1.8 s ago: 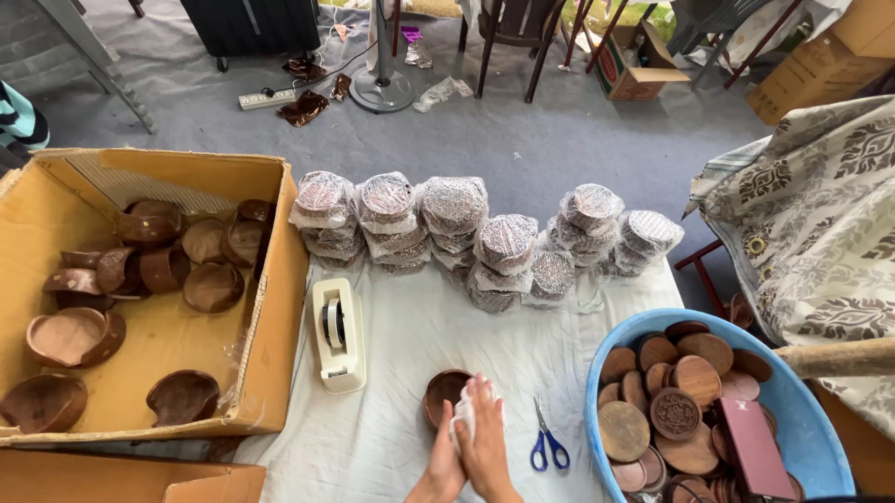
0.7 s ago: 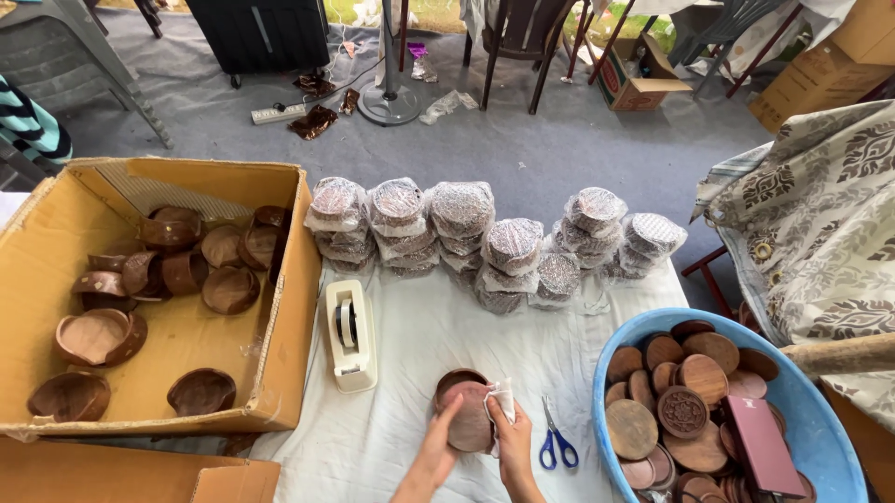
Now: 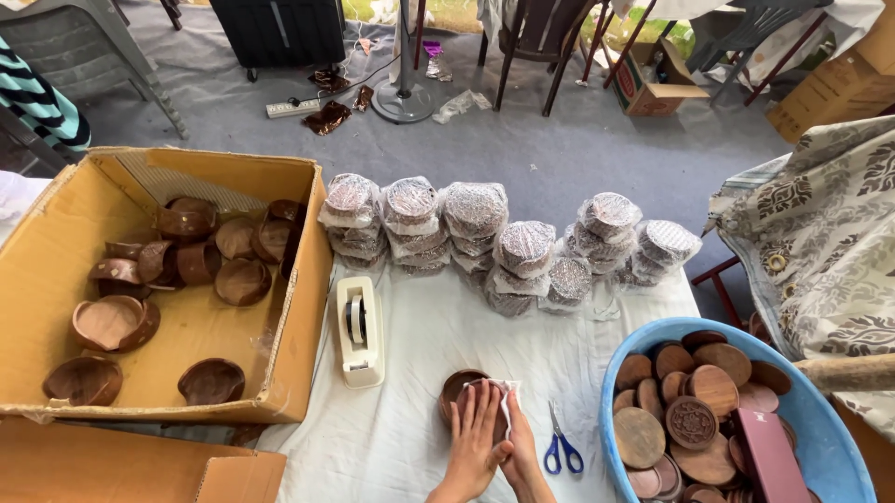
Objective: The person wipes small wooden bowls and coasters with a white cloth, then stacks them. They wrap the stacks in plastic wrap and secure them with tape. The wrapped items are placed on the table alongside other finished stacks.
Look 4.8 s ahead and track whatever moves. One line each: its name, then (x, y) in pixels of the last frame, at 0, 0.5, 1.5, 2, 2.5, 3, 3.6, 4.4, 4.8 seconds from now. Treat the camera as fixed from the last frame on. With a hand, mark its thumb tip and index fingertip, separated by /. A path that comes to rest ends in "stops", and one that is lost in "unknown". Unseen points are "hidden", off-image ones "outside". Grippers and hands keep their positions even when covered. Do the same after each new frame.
white wiping cloth: (505, 405) (513, 412) (513, 418) (517, 416) (507, 409) (495, 411) (505, 440) (529, 450) (522, 453)
reddish wooden coaster: (482, 412) (473, 413) (480, 421) (486, 416) (473, 419) (475, 425) (478, 431) (470, 401) (470, 401)
left hand: (511, 445)/(493, 390) (470, 404)/(474, 394) (533, 252)/(542, 250) (549, 256)/(561, 243) (455, 389)/(483, 383) (472, 415)/(493, 400) (500, 460)/(488, 415) (482, 431)/(458, 384) (456, 439)/(448, 408)
right hand: (515, 396)/(493, 388) (504, 400)/(503, 390) (502, 407)/(497, 401) (507, 405)/(501, 400) (491, 404)/(489, 399) (512, 400)/(506, 373) (506, 422)/(494, 418) (550, 430)/(536, 426) (529, 435)/(527, 427)

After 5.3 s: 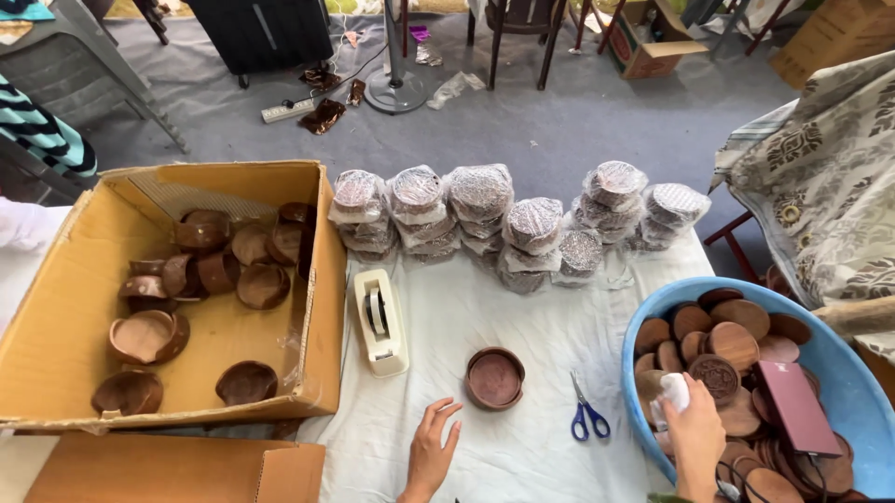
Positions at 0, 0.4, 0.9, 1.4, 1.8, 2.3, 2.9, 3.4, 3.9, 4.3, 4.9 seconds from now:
white wiping cloth: (673, 394) (669, 392) (628, 404) (580, 386) (521, 379) (536, 407) (549, 399) (530, 386) (501, 384) (523, 373) (551, 386)
light tan wooden coaster: (654, 394) (652, 394) (625, 372) (491, 398) (505, 385) (522, 369) (536, 391) (495, 401) (502, 398) (507, 396) (514, 392)
left hand: (459, 426)/(459, 407) (441, 436)/(443, 417) (462, 407)/(477, 396) (442, 390)/(492, 378) (498, 391)/(500, 358) (494, 357)/(517, 355) (565, 438)/(541, 378) (485, 375)/(492, 361) (470, 384)/(508, 372) (537, 399)/(522, 356) (515, 397)/(487, 369)
right hand: (668, 393)/(685, 376) (652, 398)/(692, 379) (625, 392)/(635, 384) (562, 389)/(565, 368) (515, 391)/(507, 383) (541, 381)/(530, 377) (575, 380)/(535, 375) (519, 387)/(521, 381) (488, 410)/(491, 368) (543, 376)/(521, 360) (539, 382)/(536, 380)

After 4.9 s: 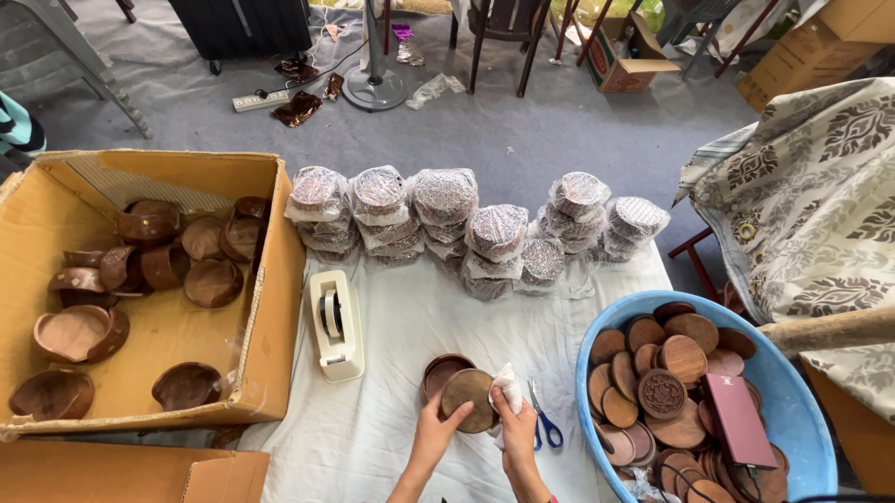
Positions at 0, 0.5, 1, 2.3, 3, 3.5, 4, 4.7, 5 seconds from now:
white wiping cloth: (508, 394) (534, 397) (530, 404) (494, 425) (486, 430) (474, 429) (501, 417) (488, 394) (454, 409)
light tan wooden coaster: (470, 400) (452, 380) stops
carved brown wooden coaster: (691, 333) (691, 333) (691, 333) (696, 328) (687, 328) (499, 413) (479, 422) (456, 420) (464, 409)
left hand: (470, 405)/(445, 374) (473, 426)/(459, 390) (478, 425)/(461, 392) (491, 416)/(492, 410) (481, 420)/(484, 419) (450, 411)/(472, 405) (466, 412)/(473, 405) (447, 411)/(453, 398) (424, 396)/(456, 388)
right hand: (496, 390)/(493, 387) (532, 388)/(537, 380) (528, 396)/(532, 389) (668, 322)/(710, 309) (678, 331)/(682, 322) (507, 437)/(497, 426) (524, 390)/(492, 386) (495, 402)/(499, 381) (440, 440)/(442, 404)

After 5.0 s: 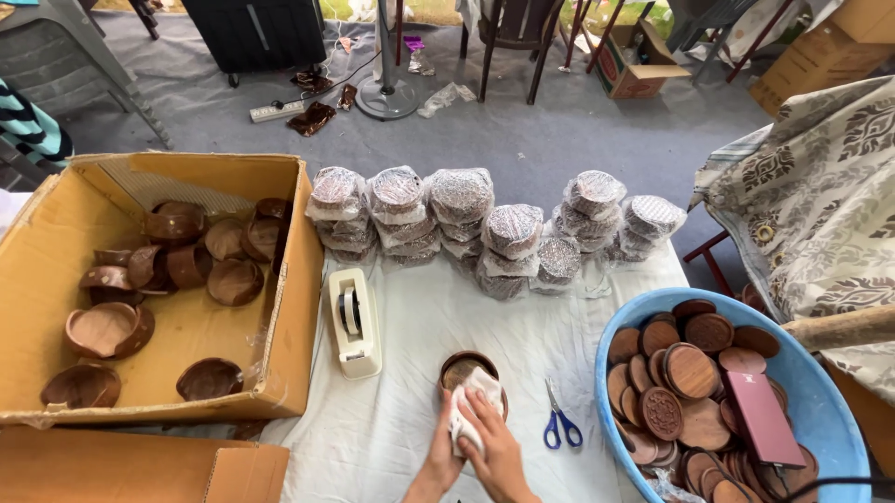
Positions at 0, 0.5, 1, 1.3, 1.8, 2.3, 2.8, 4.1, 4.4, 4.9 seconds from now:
white wiping cloth: (473, 408) (499, 390) (491, 398) (495, 399) (487, 401) (473, 414) (498, 413) (510, 402) (487, 408) (478, 401)
carved brown wooden coaster: (482, 408) (476, 385) (462, 411) (469, 395) (447, 403) (427, 409) (418, 430) (472, 412) (467, 407) (467, 416)
left hand: (443, 396)/(473, 389) (502, 432)/(488, 378) (456, 398)/(461, 389) (471, 398)/(465, 368) (519, 450)/(492, 383) (455, 401)/(461, 384) (435, 423)/(417, 376) (467, 402)/(453, 379) (468, 401)/(456, 374) (501, 469)/(478, 392)
right hand: (459, 439)/(460, 403) (507, 387)/(484, 384) (479, 403)/(477, 394) (510, 394)/(499, 380) (515, 398)/(490, 389) (478, 405)/(470, 394) (517, 402)/(509, 397) (500, 399)/(497, 387) (506, 399)/(495, 391) (493, 399)/(480, 385)

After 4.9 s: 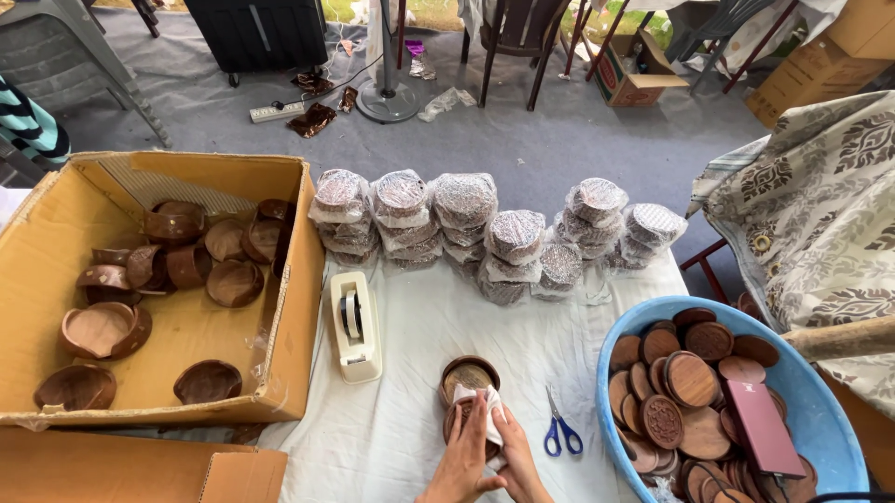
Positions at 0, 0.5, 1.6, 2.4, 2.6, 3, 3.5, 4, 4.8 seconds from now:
white wiping cloth: (481, 411) (497, 416) (487, 438) (674, 426) (684, 459) (686, 441) (697, 393) (676, 374) (706, 385)
carved brown wooden coaster: (471, 426) (480, 436) (471, 384) stops
left hand: (506, 481)/(481, 402) (480, 437)/(471, 430) (469, 434)/(468, 405) (462, 433)/(463, 412) (463, 434)/(464, 414) (463, 436)/(467, 416) (456, 438)/(460, 419) stops
right hand: (496, 409)/(483, 394) (500, 412)/(497, 401) (490, 442)/(485, 397) (682, 408)/(701, 398) (700, 431)/(733, 443) (696, 424)/(745, 432) (703, 377)/(725, 374) (673, 357)/(709, 357) (695, 375)/(733, 379)

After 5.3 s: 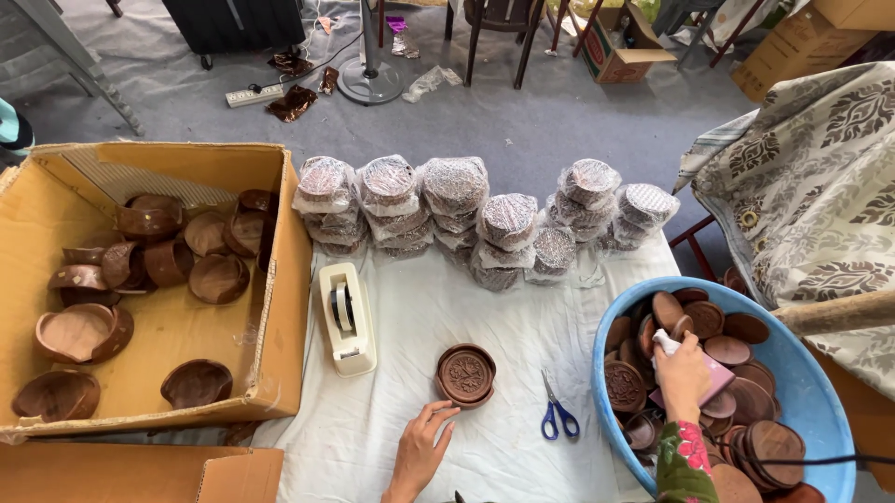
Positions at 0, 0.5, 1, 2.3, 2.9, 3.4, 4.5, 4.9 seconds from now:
white wiping cloth: (666, 342) (665, 323) (684, 320) (472, 441) (439, 411) (459, 381) (463, 389) (490, 380)
dark brown wooden coaster: hidden hidden (673, 309) (388, 452) stops
brown wooden coaster: hidden hidden (689, 305) (456, 411) (470, 403) hidden (487, 382) hidden
left hand: (452, 426)/(455, 410) (450, 425)/(454, 411) (448, 425)/(452, 411) (402, 396)/(433, 381) (433, 388)/(462, 375) (445, 389)/(455, 370) (440, 378)/(472, 370) (499, 423)/(483, 368)
right hand: (656, 341)/(687, 331) (650, 322)/(681, 311) (673, 318)/(698, 309) (466, 444)/(472, 416) (425, 454)/(442, 396) (470, 405)/(463, 364) (461, 417)/(463, 379) (506, 377)/(483, 370)

